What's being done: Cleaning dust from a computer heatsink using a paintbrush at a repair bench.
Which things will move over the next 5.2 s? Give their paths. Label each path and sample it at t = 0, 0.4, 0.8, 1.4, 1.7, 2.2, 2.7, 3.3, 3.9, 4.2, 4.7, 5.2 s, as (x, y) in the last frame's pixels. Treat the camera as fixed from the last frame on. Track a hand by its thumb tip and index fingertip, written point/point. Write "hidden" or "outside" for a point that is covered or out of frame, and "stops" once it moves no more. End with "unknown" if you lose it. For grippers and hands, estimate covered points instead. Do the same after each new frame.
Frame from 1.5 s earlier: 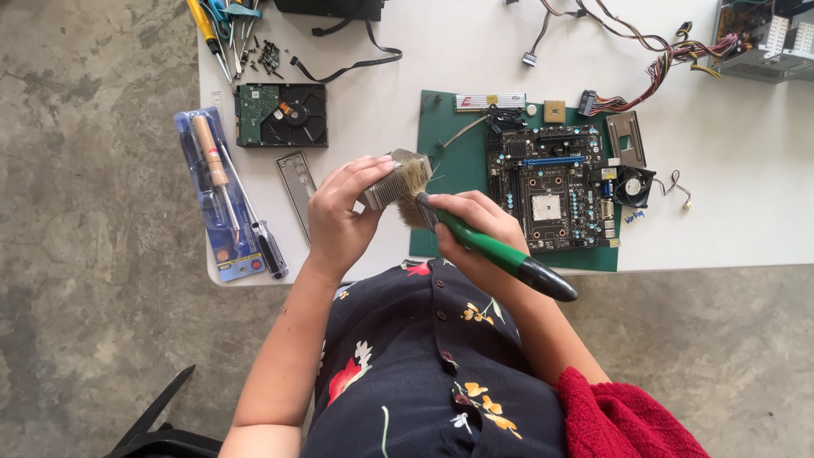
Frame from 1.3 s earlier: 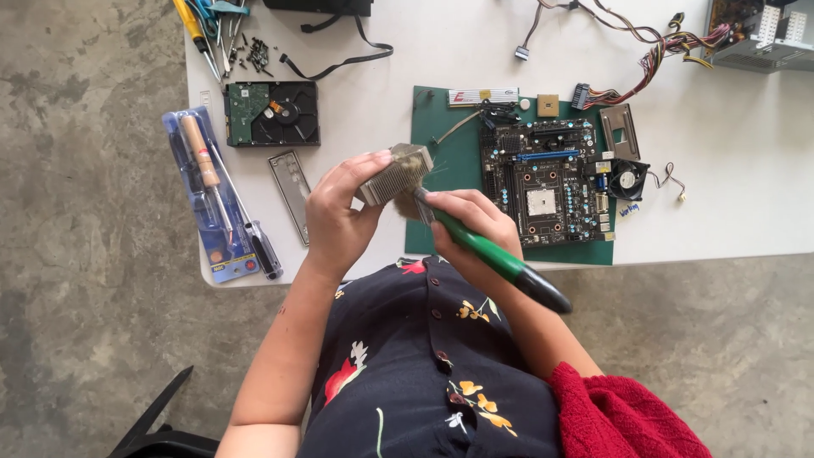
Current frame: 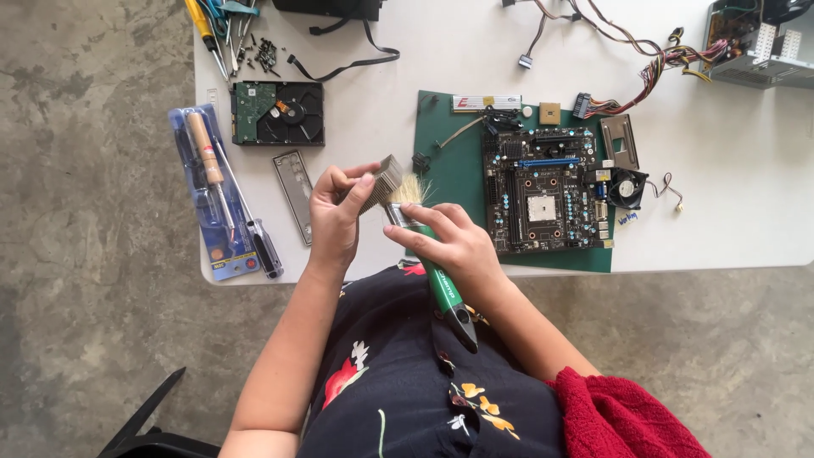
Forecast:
finned metal heatsink: (379, 181) (381, 182) (378, 187) (378, 188) (376, 182) (380, 180) (381, 182) (375, 188) (373, 197) (374, 184) (377, 182) (374, 173)
green-handled paintbrush: (432, 265) (444, 254) (445, 249) (447, 252) (441, 251) (457, 242) (451, 247) (439, 242) (449, 234) (435, 236) (448, 244) (450, 240)
left hand: (372, 173)/(355, 194) (374, 177)/(358, 188) (368, 176)/(362, 187) (360, 174)/(360, 186) (392, 197)/(360, 177) (397, 200)/(364, 173) (395, 197)/(361, 173) (373, 182)/(363, 183) (368, 185)/(361, 199) (385, 190)/(358, 163) (396, 197)/(358, 163) (395, 191)/(352, 157)
right hand: (409, 242)/(389, 230) (419, 247)/(399, 226) (416, 233)/(399, 223) (414, 231)/(399, 221) (411, 227)/(400, 213) (423, 220)/(420, 203) (423, 225)/(418, 207) (412, 224)/(405, 209) (416, 226)/(407, 209) (411, 223)/(401, 204) (420, 219)/(410, 203) (415, 214)/(406, 195)

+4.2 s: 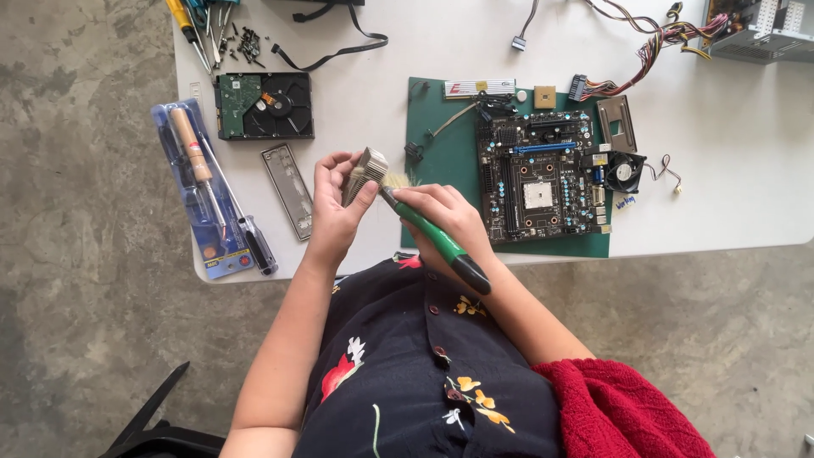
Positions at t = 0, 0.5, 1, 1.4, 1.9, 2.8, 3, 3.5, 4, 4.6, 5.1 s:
finned metal heatsink: (365, 177) (367, 175) (364, 166) (367, 162) (352, 179) (360, 203) (358, 201) (346, 189) stops
green-handled paintbrush: (429, 229) (441, 237) (443, 233) (458, 216) (470, 210) (453, 235) (457, 230) (457, 222) (469, 228) (467, 238) (461, 242)
left hand: (376, 183)/(348, 156) (388, 190)/(347, 156) (385, 184)/(341, 150) (385, 180)/(334, 144) (351, 174)/(340, 159) (361, 186)/(357, 159) (359, 179)/(356, 162) (346, 164)/(341, 146) stops
right hand: (403, 216)/(392, 198) (412, 213)/(401, 197) (407, 207)/(396, 188) (433, 206)/(426, 184) (440, 203)/(434, 179) (417, 229)/(408, 211) (420, 223)/(411, 203) (429, 217)/(421, 196) (435, 225)/(425, 204) (433, 236)/(423, 219) (430, 235)/(420, 222)

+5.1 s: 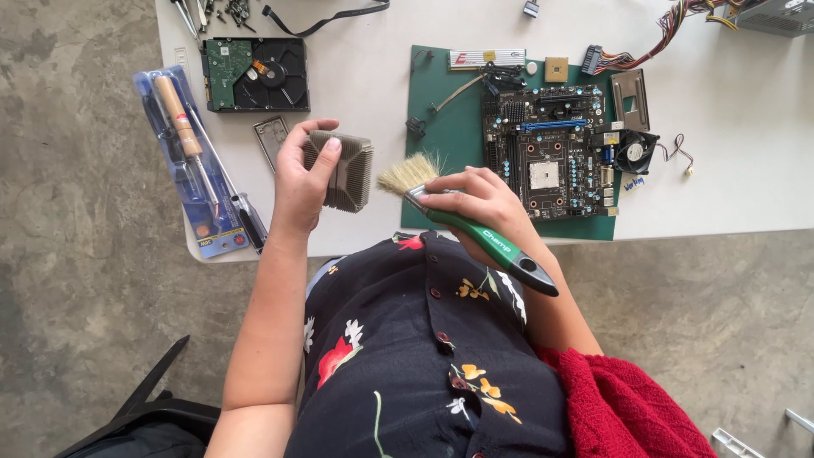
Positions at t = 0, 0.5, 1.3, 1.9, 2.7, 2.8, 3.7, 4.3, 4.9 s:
green-handled paintbrush: (466, 226) (457, 227) (446, 230) (458, 223) (453, 222) (450, 220) (441, 219) (444, 213) (438, 219)
left hand: (340, 141)/(338, 125) (346, 145)/(346, 130) (363, 153)/(348, 132) (351, 149)/(339, 129) (357, 151)/(342, 128) (354, 152)/(344, 133) (372, 169)/(355, 134) (373, 168)/(346, 132) (321, 147)/(345, 145)
right hand: (433, 218)/(423, 205) (421, 219)/(409, 206) (416, 214)/(407, 198) (426, 213)/(415, 197) (418, 217)/(408, 204) (418, 213)/(408, 201) (412, 209)/(400, 190) (407, 202)/(397, 185) (406, 209)/(396, 194)

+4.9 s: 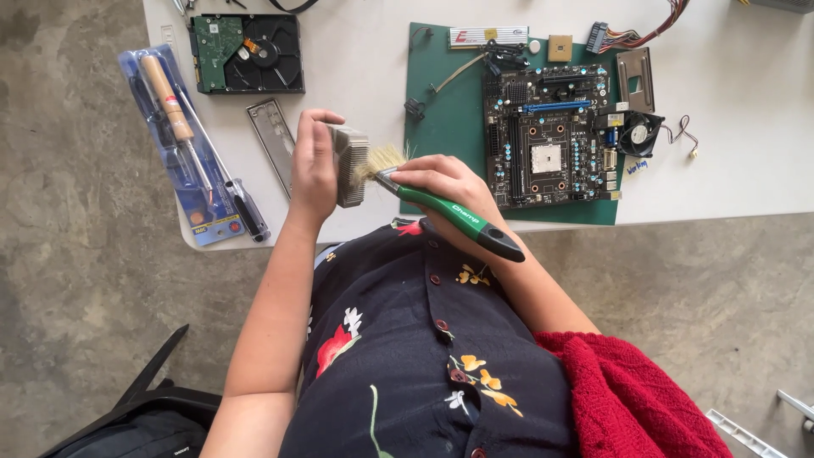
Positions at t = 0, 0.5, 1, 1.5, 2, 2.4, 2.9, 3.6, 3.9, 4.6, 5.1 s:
finned metal heatsink: (346, 163) (356, 160) (356, 151) (355, 159) (352, 163) (349, 168) (354, 160) (359, 163) (359, 164) (361, 165) (365, 161)
green-handled paintbrush: (438, 204) (441, 210) (445, 208) (449, 205) (456, 203) (444, 215) (446, 222) (454, 212) (459, 211) (455, 209) (447, 212)
left hand: (315, 129)/(341, 127) (339, 138)/(347, 121) (395, 190)/(344, 111) (379, 170)/(345, 111) (363, 168)/(344, 118) (331, 174)/(340, 121) (383, 191)/(342, 116) (374, 170)/(334, 98) (356, 161)/(339, 96) (369, 170)/(342, 110) (365, 157)/(343, 102)
right hand: (404, 194)/(393, 179) (406, 196)/(397, 180) (410, 194)/(403, 179) (412, 190)/(403, 175) (413, 194)/(404, 176) (403, 200)/(391, 185) (407, 204)/(393, 184) (413, 195)/(403, 178) (415, 197)/(405, 178) (417, 192)/(406, 176) (414, 188)/(409, 169)

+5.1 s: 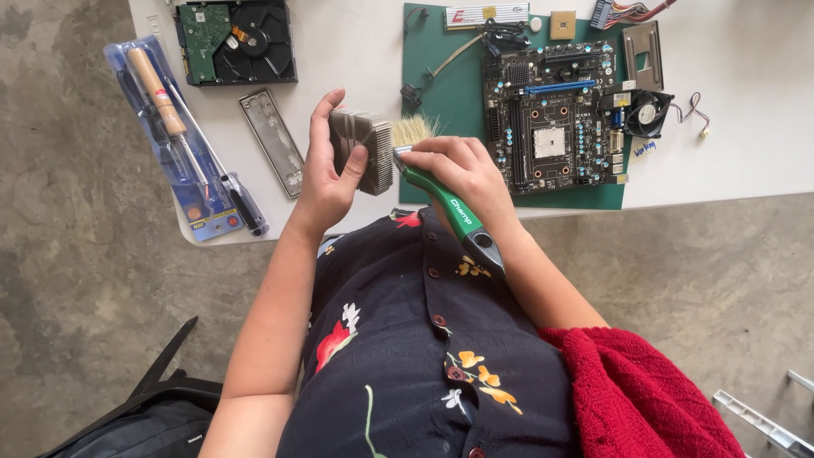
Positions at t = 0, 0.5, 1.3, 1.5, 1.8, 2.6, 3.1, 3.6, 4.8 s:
finned metal heatsink: (361, 151) (363, 150) (373, 158) (340, 148) (332, 147) (328, 115) (326, 115) (337, 128) (313, 120)
green-handled paintbrush: (446, 202) (434, 198) (424, 196) (437, 182) (457, 171) (466, 173) (531, 174) (501, 166) (426, 200)
left hand: (361, 146)/(336, 89) (360, 143)/(340, 93) (368, 144)/(362, 106) (323, 128)/(323, 98) (307, 123)/(315, 102) (295, 85)/(302, 60) (291, 88)/(295, 61) (304, 100)/(313, 81) (277, 110)/(284, 124)
right hand: (412, 178)/(406, 158) (416, 175)/(408, 157) (409, 175)/(404, 160) (420, 169)/(413, 147) (425, 156)/(425, 125) (432, 163)/(433, 133) (488, 160)/(500, 110) (455, 151)/(456, 116) (392, 180)/(387, 153)

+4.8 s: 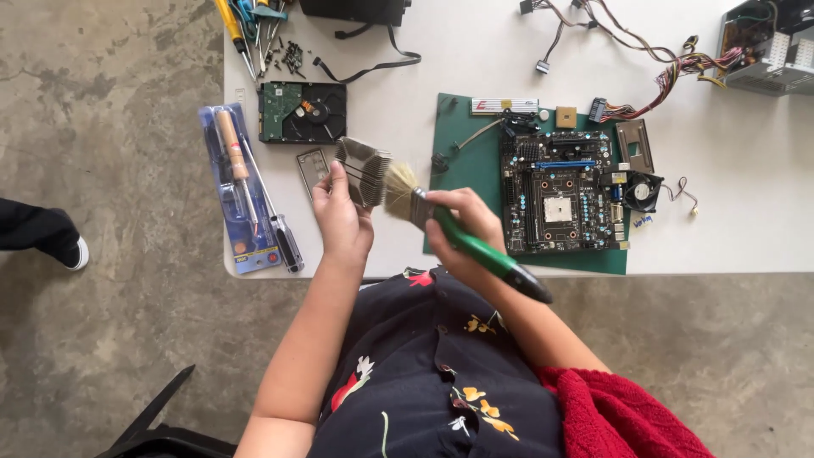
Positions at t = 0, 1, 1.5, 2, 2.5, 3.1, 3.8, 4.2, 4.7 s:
finned metal heatsink: (360, 172) (330, 192) (321, 190) (331, 187) (316, 182) (390, 186) (374, 191) (363, 189) (364, 194)
green-handled paintbrush: (459, 238) (406, 274) (388, 272) (389, 269) (444, 240) (483, 234) (478, 238) (462, 235) (452, 255)
left hand: (333, 161)/(334, 174) (316, 174)/(330, 185) (295, 169)/(305, 168) (305, 166)/(313, 163) (287, 174)/(296, 170) (375, 170)/(368, 163) (357, 177)/(350, 175) (335, 183)/(334, 186) (339, 180)/(343, 188)
right hand: (430, 220)/(429, 197) (387, 262)/(384, 241) (364, 258)/(358, 233) (371, 253)/(362, 231) (415, 228)/(407, 205) (444, 231)/(438, 214) (448, 233)/(446, 224) (455, 232)/(441, 216) (431, 244)/(420, 239)

